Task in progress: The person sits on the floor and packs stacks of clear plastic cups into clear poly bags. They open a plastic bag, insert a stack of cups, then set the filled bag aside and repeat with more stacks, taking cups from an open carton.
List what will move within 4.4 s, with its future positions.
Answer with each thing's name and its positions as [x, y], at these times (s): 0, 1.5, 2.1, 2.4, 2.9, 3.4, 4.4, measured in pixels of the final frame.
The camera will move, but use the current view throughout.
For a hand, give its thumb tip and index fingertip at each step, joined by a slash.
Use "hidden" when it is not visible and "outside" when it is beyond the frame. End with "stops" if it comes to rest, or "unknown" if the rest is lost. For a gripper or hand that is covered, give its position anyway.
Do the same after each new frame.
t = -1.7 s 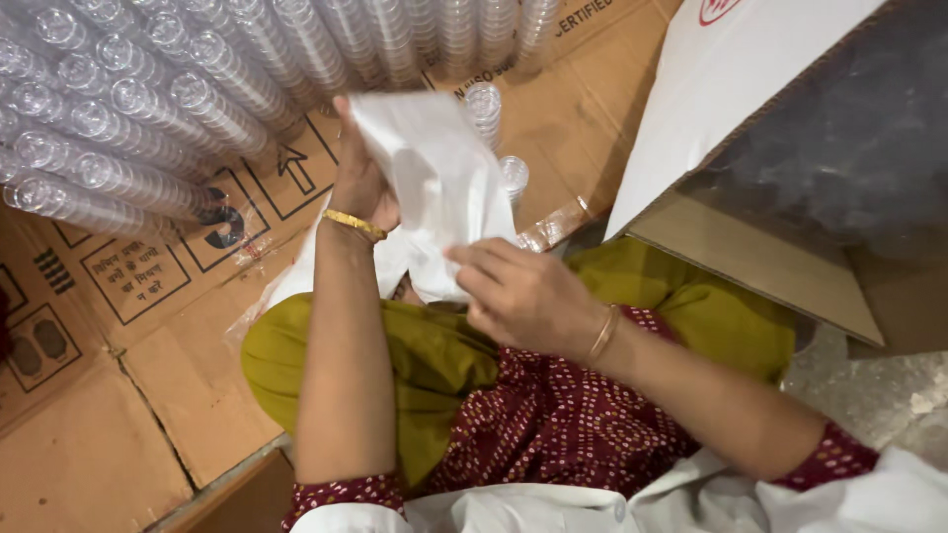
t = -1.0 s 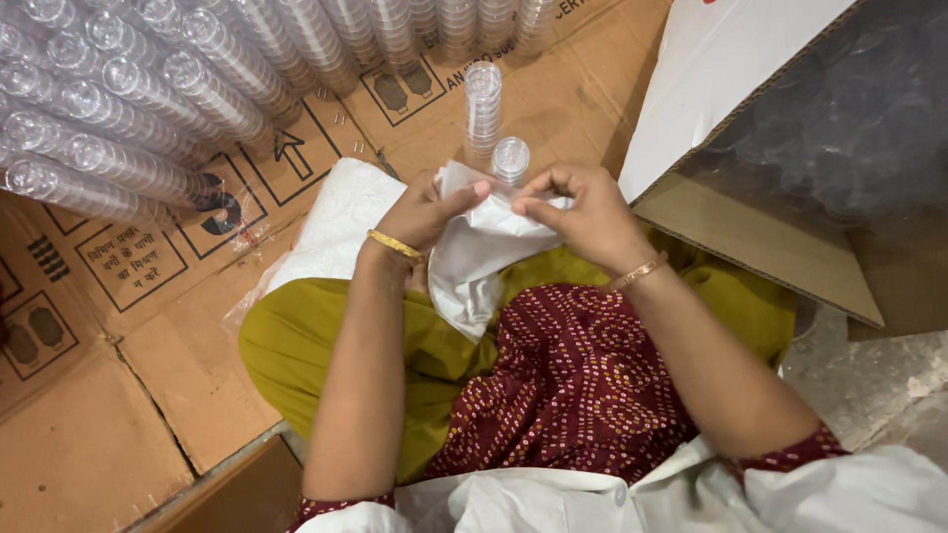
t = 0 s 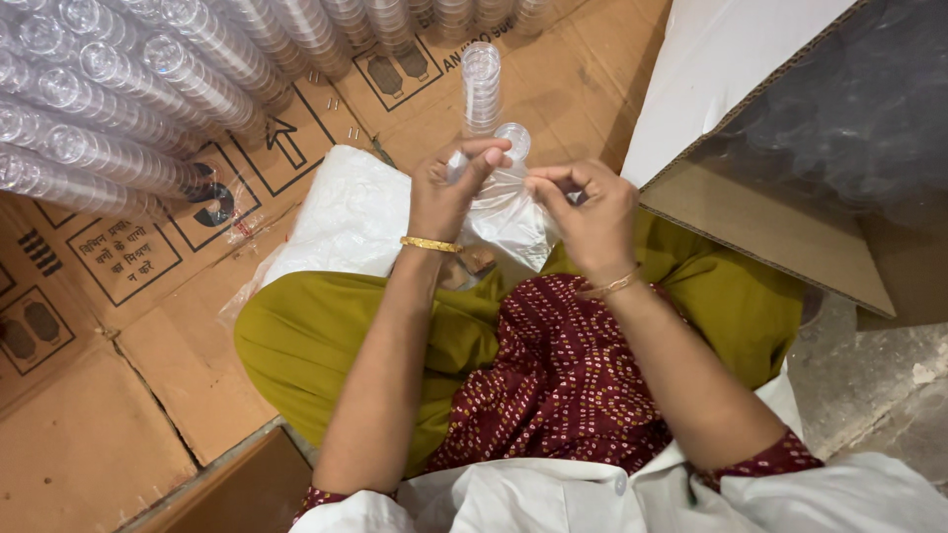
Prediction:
bunch of clear poly bags: [504, 215] [503, 244] [485, 263] [453, 236] [381, 201] [432, 229] [487, 243]
stack of clear plastic cups: [511, 147] [511, 147] [507, 192] [507, 196] [498, 183] [499, 186] [505, 169]
stack of clear plastic cups: [480, 87] [480, 87] [480, 87] [482, 100] [472, 5] [498, 107] [498, 107]
clear poly bag: [507, 200] [518, 210] [506, 186] [505, 192] [497, 183] [497, 187] hidden
left hand: [496, 153]/[503, 146] [504, 153]/[518, 156] [483, 186]/[472, 185] [469, 176]/[453, 123] [442, 141]/[431, 94] [455, 176]/[442, 147] [487, 177]/[490, 177]
right hand: [532, 180]/[534, 172] [552, 139]/[545, 148] [535, 189]/[536, 193] [495, 223]/[529, 177] [490, 208]/[513, 161] [512, 209]/[527, 183] [523, 194]/[516, 181]

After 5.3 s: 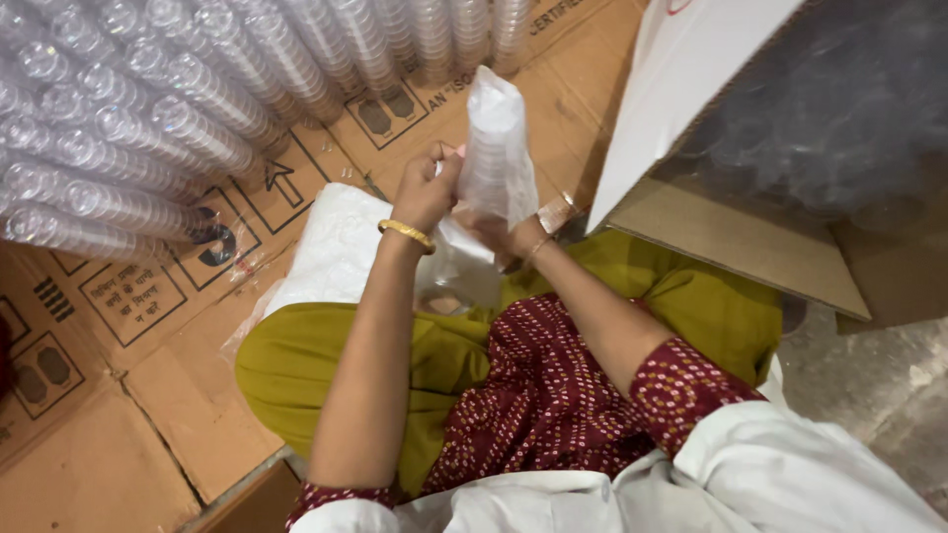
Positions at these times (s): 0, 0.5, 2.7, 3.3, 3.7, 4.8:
bunch of clear poly bags: [462, 264] [464, 306] [521, 275] [448, 257] [459, 247] [470, 247]
stack of clear plastic cups: [490, 200] [718, 294] hidden hidden hidden hidden
stack of clear plastic cups: [495, 136] [903, 176] hidden hidden hidden hidden
stack of clear plastic cups: [510, 34] [510, 34] [510, 34] [510, 34] [516, 22] [457, 151]
clear poly bag: [498, 148] [918, 201] hidden hidden hidden hidden
left hand: [457, 154]/[462, 166] [541, 255]/[547, 250] [586, 189]/[591, 163] [406, 163]/[426, 172] [433, 155]/[468, 177] [464, 186]/[465, 178]
right hand: [474, 207]/[471, 189] [671, 307]/[675, 273] unknown

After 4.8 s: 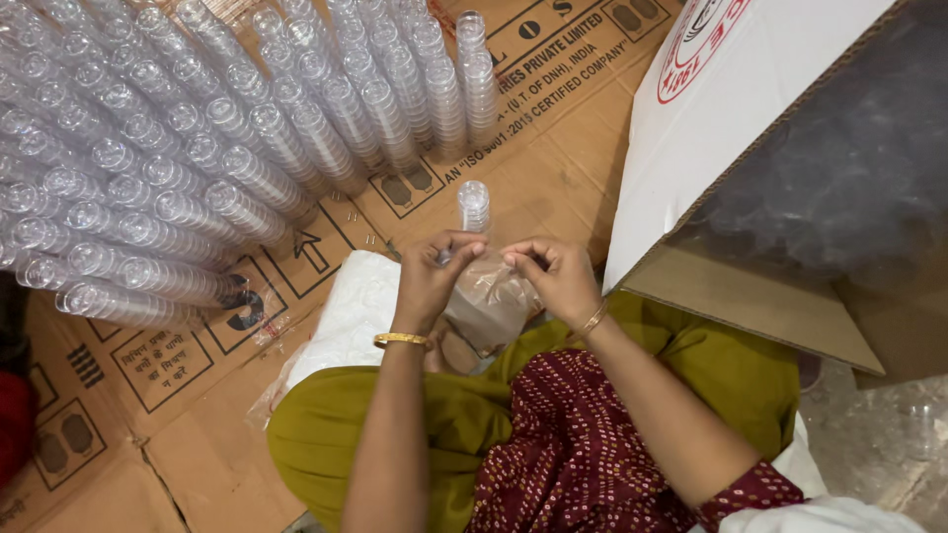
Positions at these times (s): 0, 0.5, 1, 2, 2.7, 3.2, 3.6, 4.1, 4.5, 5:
bunch of clear poly bags: [486, 306] [442, 301] [447, 293] [474, 321] [541, 331] [572, 338] [561, 333] [562, 335] [561, 328] [567, 329]
stack of clear plastic cups: [474, 215] [474, 215] [477, 235] [507, 253] [532, 238] stops
stack of clear plastic cups: [391, 129] [391, 129] [391, 145] [525, 197] [524, 184] stops
clear poly bag: [492, 293] [463, 261] [477, 234] [505, 250] [510, 213] stops
left hand: [479, 249]/[480, 242] [441, 210]/[449, 215] [427, 202]/[397, 201] [508, 253]/[487, 219] [515, 235]/[528, 265] [543, 238]/[543, 262] [548, 268]/[543, 249] [549, 267]/[545, 257] [545, 260]/[543, 251] [553, 263]/[551, 253]
right hand: [512, 258]/[506, 254] [502, 196]/[501, 201] [475, 272]/[494, 221] [496, 281]/[508, 244] [570, 299]/[543, 270] [577, 295]/[569, 280] [579, 280]/[572, 271] [578, 277]/[568, 269] stops

